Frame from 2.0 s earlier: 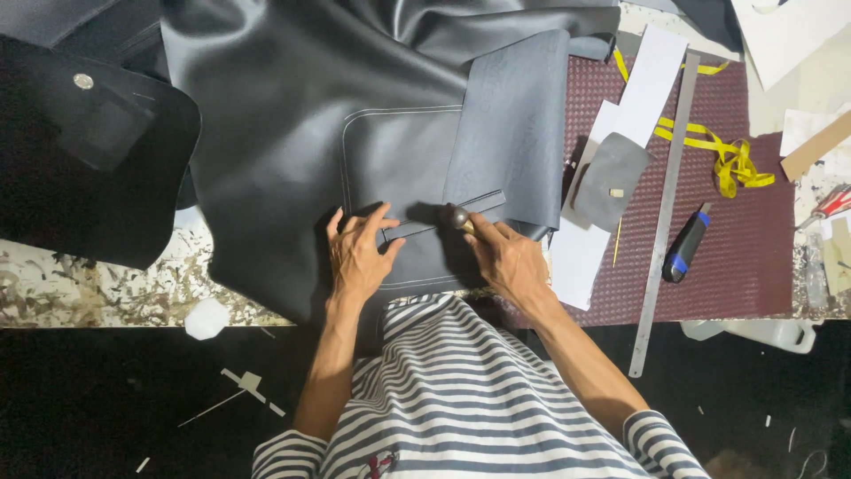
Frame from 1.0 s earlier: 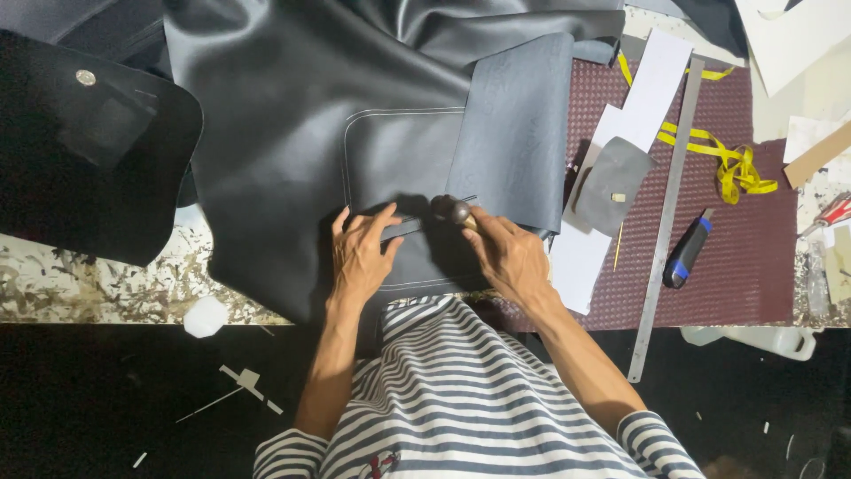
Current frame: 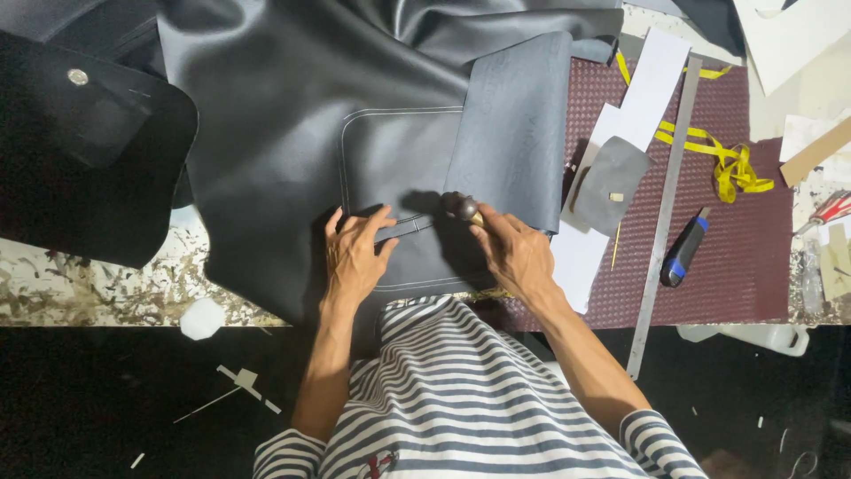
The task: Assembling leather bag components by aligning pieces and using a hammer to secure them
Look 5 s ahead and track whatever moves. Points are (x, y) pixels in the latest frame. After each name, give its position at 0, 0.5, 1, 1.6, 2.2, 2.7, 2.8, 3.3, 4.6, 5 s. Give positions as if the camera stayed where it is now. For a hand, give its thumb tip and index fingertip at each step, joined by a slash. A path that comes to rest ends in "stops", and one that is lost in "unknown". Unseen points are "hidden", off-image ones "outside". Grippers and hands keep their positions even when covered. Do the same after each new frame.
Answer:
hammer with wooden handle: (475, 217) (490, 214) (471, 223) (484, 226) (519, 228) (592, 281) (585, 281) (585, 266) stops
narrow black leather strip: (418, 224) (405, 230) (404, 232) (404, 233) (406, 231) (414, 224) (413, 224) (391, 196) (368, 204) (375, 205)
left hand: (395, 241)/(390, 210) (383, 247)/(380, 215) (380, 249)/(379, 216) (381, 249)/(379, 215) (380, 250)/(379, 217) (416, 243)/(415, 210) (414, 239)/(417, 209) (389, 211)/(384, 203) (366, 218)/(360, 211) (371, 218)/(367, 212)
right hand: (475, 232)/(477, 211) (486, 228)/(488, 207) (473, 239)/(473, 218) (483, 237)/(486, 218) (513, 241)/(518, 225) (603, 278)/(593, 280) (592, 274)/(582, 277) (531, 250)/(530, 250) (481, 277)/(479, 270) (446, 286)/(444, 242)

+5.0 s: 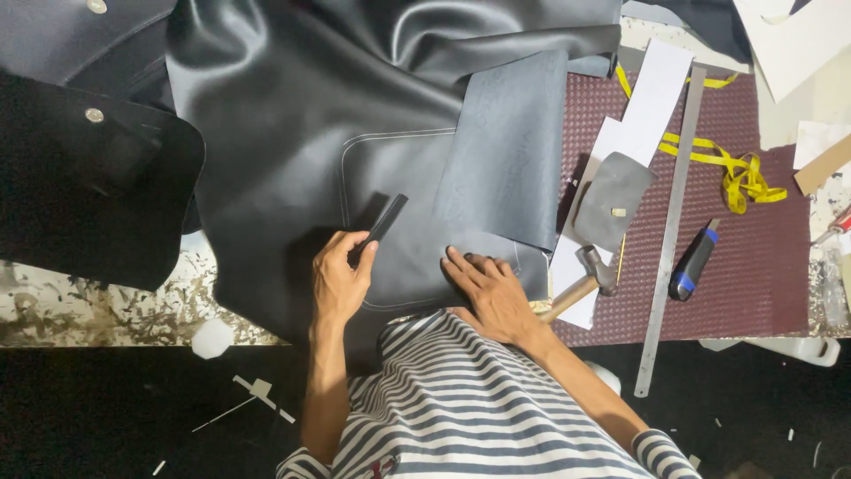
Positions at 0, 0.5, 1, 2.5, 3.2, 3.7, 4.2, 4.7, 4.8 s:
narrow black leather strip: (378, 229) (384, 230) (446, 231) (473, 227) (500, 217) (462, 232) (453, 224) (445, 219) (445, 219)
left hand: (374, 242)/(370, 236) (382, 243)/(378, 235) (436, 256)/(426, 239) (432, 255)/(428, 238) (422, 220)/(400, 198) (434, 210)/(438, 190) (435, 213)/(430, 195) (460, 227)/(442, 192) (458, 228)/(440, 192)
right hand: (449, 307)/(446, 263) (452, 303)/(438, 267) (461, 251)/(467, 222) (538, 190)/(540, 191) (527, 206)/(530, 198) (476, 282)/(495, 247) (504, 238)/(519, 219) (498, 236)/(515, 215) (496, 237)/(514, 215)

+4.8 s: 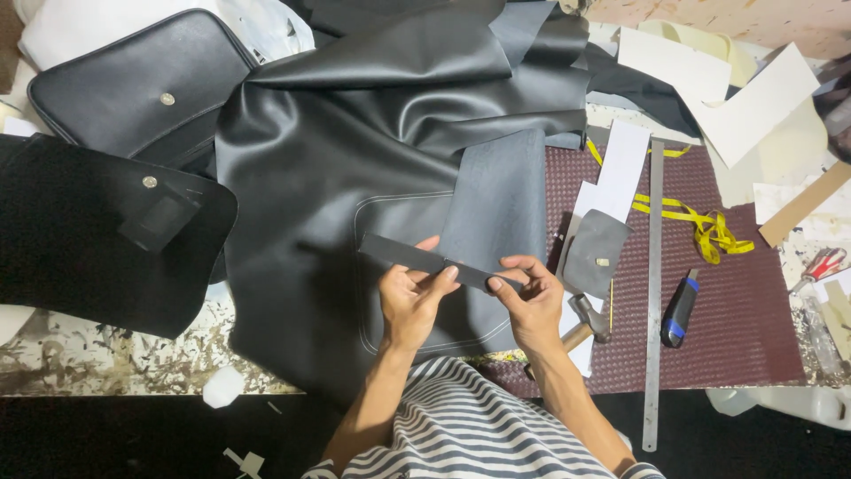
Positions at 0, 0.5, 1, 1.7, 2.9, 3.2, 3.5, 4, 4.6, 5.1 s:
narrow black leather strip: (444, 265) (454, 265) (494, 287) (445, 258) (474, 262) (476, 267) (476, 269) (474, 275) (486, 258) (479, 268)
left hand: (456, 270)/(440, 241) (415, 259)/(412, 248) (482, 298)/(476, 270) (446, 262)/(450, 244) (452, 269)/(444, 241) (456, 270)/(448, 247) (457, 270)/(450, 249) (467, 277)/(460, 256) (486, 278)/(453, 234) (479, 277)/(448, 234)
right hand: (490, 280)/(504, 261) (500, 276)/(515, 260) (489, 288)/(496, 266) (501, 272)/(498, 237) (469, 279)/(477, 247) (477, 282)/(481, 257) (481, 282)/(482, 260) (475, 282)/(477, 274) (493, 260)/(487, 261) (479, 269)/(477, 269)

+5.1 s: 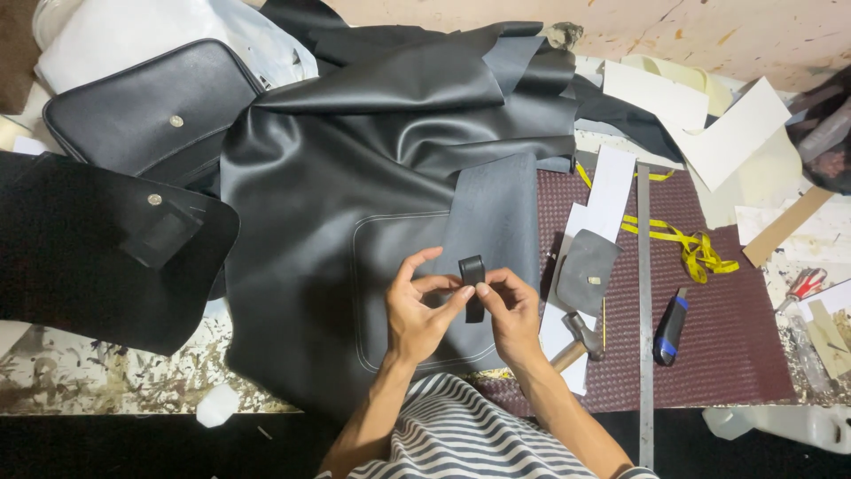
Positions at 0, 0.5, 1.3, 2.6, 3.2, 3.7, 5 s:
narrow black leather strip: (473, 283) (475, 302) (464, 293) (450, 276) (447, 282) (459, 286) (466, 294)
left hand: (474, 291)/(443, 250) (462, 302)/(448, 265) (458, 298)/(430, 256) (444, 281)/(417, 261) (452, 294)/(416, 257) (453, 314)/(409, 256) (452, 306)/(441, 259)
right hand: (474, 284)/(471, 284) (472, 303)/(473, 297) (468, 306)/(474, 284) (462, 292)/(479, 262) (457, 296)/(478, 253) (473, 301)/(492, 232) (464, 306)/(469, 233)

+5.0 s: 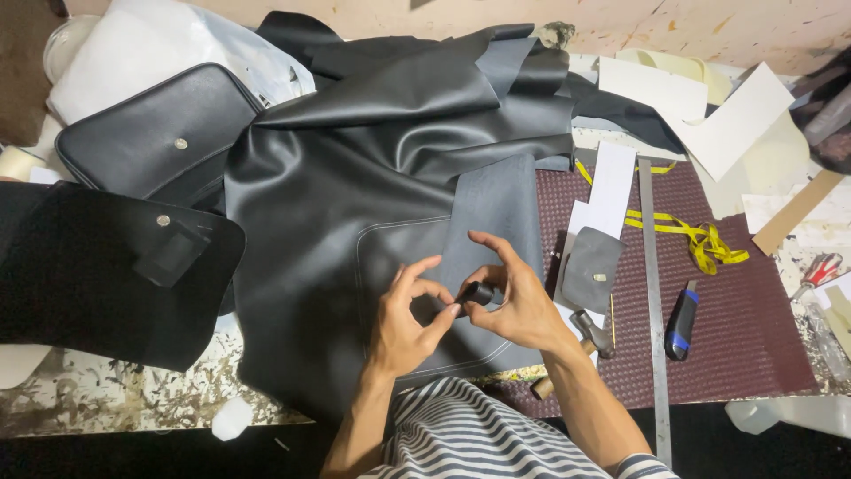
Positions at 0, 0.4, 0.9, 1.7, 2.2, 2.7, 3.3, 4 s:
narrow black leather strip: (469, 297) (448, 287) (451, 281) (454, 289) (458, 295) (459, 284) (459, 293) (468, 305)
left hand: (456, 309)/(443, 263) (444, 284)/(423, 252) (453, 284)/(446, 266) (458, 287)/(434, 254) (460, 288)/(427, 247) (465, 291)/(427, 245) (466, 305)/(433, 254) (466, 310)/(442, 277)
right hand: (468, 308)/(469, 236) (453, 301)/(470, 249) (454, 289)/(459, 279) (456, 291)/(459, 289) (463, 282)/(462, 281) (465, 285)/(463, 286) (462, 298)/(464, 298) (466, 306)/(464, 303)

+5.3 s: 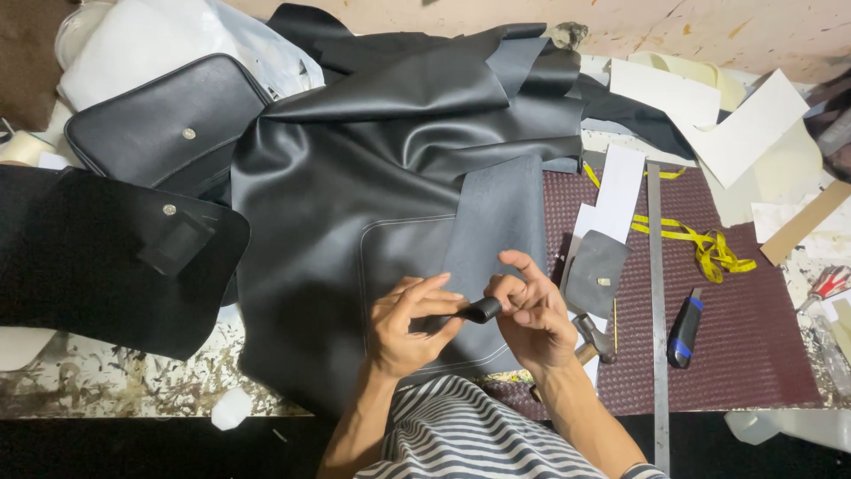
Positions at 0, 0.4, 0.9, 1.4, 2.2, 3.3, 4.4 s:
narrow black leather strip: (473, 311) (477, 303) (476, 303) (477, 306) (484, 305) (504, 381) (535, 319)
left hand: (464, 310)/(451, 277) (461, 304)/(461, 281) (457, 310)/(466, 290) (458, 318)/(468, 300) (477, 329)/(463, 302) (481, 386)/(480, 368) (494, 324)/(492, 315)
right hand: (517, 325)/(502, 253) (499, 315)/(504, 256) (488, 315)/(516, 249) (485, 314)/(518, 249) (491, 302)/(483, 281) (525, 374)/(522, 373) (582, 340)/(584, 336)

